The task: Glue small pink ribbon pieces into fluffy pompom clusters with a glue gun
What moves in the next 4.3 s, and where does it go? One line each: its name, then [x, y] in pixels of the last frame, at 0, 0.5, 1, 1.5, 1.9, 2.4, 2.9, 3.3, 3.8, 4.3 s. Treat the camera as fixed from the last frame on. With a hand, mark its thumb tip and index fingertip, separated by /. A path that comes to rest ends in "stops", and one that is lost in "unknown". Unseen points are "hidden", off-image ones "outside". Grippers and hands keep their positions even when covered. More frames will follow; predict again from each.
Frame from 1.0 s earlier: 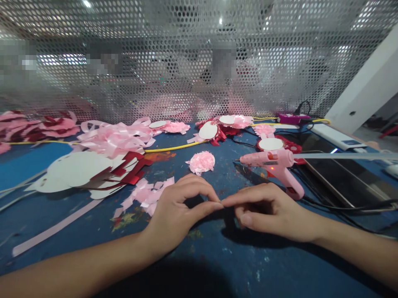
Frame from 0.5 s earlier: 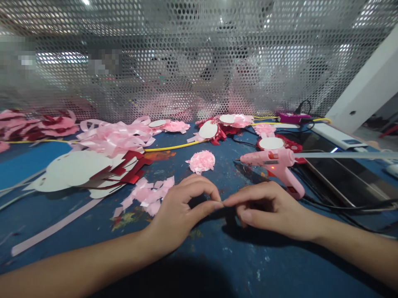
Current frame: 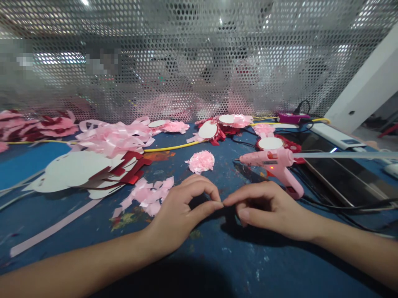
small pink ribbon piece: hidden [220, 198] [228, 214] [234, 206] [230, 204] [231, 207] [232, 213] [232, 215] stops
left hand: [220, 201]/[217, 208] [218, 195]/[214, 202] [226, 212]/[222, 218] [215, 198]/[206, 204] [223, 203]/[208, 204] [227, 214]/[232, 209] [229, 219]/[231, 218] [227, 218]/[230, 223] [227, 222]/[229, 221] [228, 222]/[230, 223]
right hand: [236, 217]/[220, 209] [236, 206]/[224, 197] [227, 217]/[230, 213] [232, 203]/[240, 208] [227, 201]/[236, 205] [231, 207]/[238, 206] [233, 213]/[238, 217] [234, 215]/[237, 218] stops

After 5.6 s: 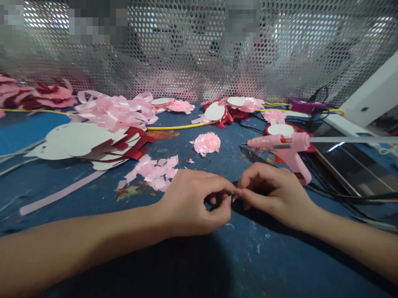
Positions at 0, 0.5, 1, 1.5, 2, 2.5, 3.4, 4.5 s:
left hand: [226, 197]/[236, 197] [239, 206]/[237, 201] [235, 199]/[234, 207] [229, 197]/[229, 206] [225, 197]/[224, 206] [224, 193]/[228, 201] [225, 194]/[234, 200] [233, 184]/[228, 194]

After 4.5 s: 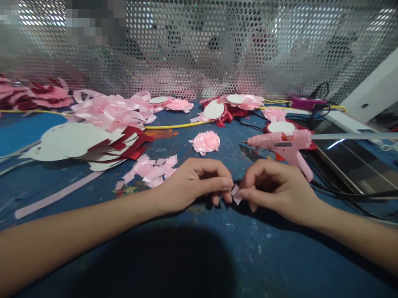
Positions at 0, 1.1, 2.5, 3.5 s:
small pink ribbon piece: [237, 195] [244, 176] [237, 178] [224, 176]
left hand: [233, 183]/[229, 194] [222, 163]/[209, 182] [237, 187]/[227, 176] [230, 177]/[219, 155]
right hand: [237, 195]/[247, 191] [242, 174]/[253, 173] [240, 182]/[248, 178] [255, 206]/[257, 209]

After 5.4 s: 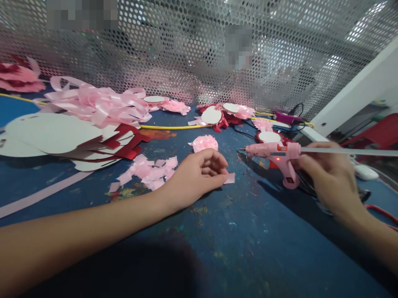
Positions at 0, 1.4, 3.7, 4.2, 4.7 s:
pink hot glue gun: [280, 155] [296, 192] [297, 220] [291, 183] [288, 161]
left hand: [233, 179]/[224, 170] [242, 210]/[256, 217] [232, 178]/[217, 159] [236, 179]/[217, 160] [234, 183]/[221, 164]
right hand: [294, 155]/[300, 151] [314, 185]/[308, 187] [279, 209]/[273, 211] unknown

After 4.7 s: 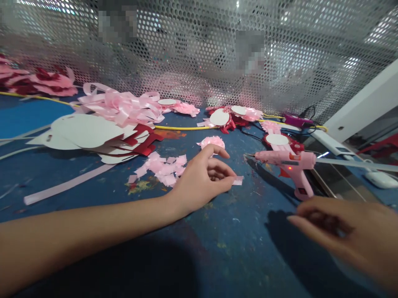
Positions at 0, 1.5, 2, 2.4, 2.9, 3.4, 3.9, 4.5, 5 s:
small pink ribbon piece: [238, 180] [241, 184] [242, 189] [241, 192] [239, 197] [239, 197] [239, 199] [242, 194] [212, 140]
left hand: [237, 180]/[226, 162] [235, 186]/[235, 169] [236, 189]/[236, 171] [235, 193]/[242, 177] [232, 197]/[244, 183] [231, 197]/[244, 186] [232, 196]/[244, 191] [244, 199]/[252, 194] [212, 136]/[216, 146]
right hand: [282, 224]/[286, 220] [248, 189]/[246, 192] [247, 192]/[246, 197] [244, 194]/[244, 197] [243, 198]/[243, 202] [243, 198]/[243, 201] [244, 200]/[243, 203] [247, 192]/[263, 200] [244, 195]/[256, 203]

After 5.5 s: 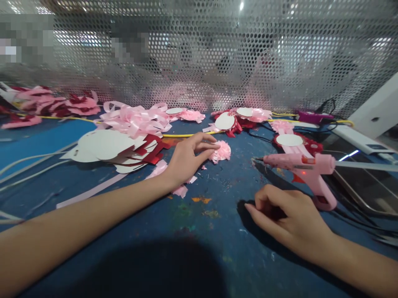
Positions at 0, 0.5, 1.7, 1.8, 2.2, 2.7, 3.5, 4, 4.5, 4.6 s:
left hand: [216, 150]/[216, 143] [214, 154]/[214, 143] [209, 148]/[214, 141] [208, 148]/[213, 140] [208, 148]/[216, 137] [217, 151]/[224, 153] [184, 132]/[193, 132] [212, 161]/[213, 161] [237, 251]/[234, 249] [238, 256]/[234, 251]
right hand: [250, 206]/[264, 216] [249, 207]/[262, 217] [250, 209]/[261, 218] [250, 209]/[262, 217] [250, 207]/[262, 216] [227, 207]/[224, 178] [214, 147]/[213, 147] [218, 141]/[217, 146] [194, 152]/[200, 149] [171, 184]/[173, 157]

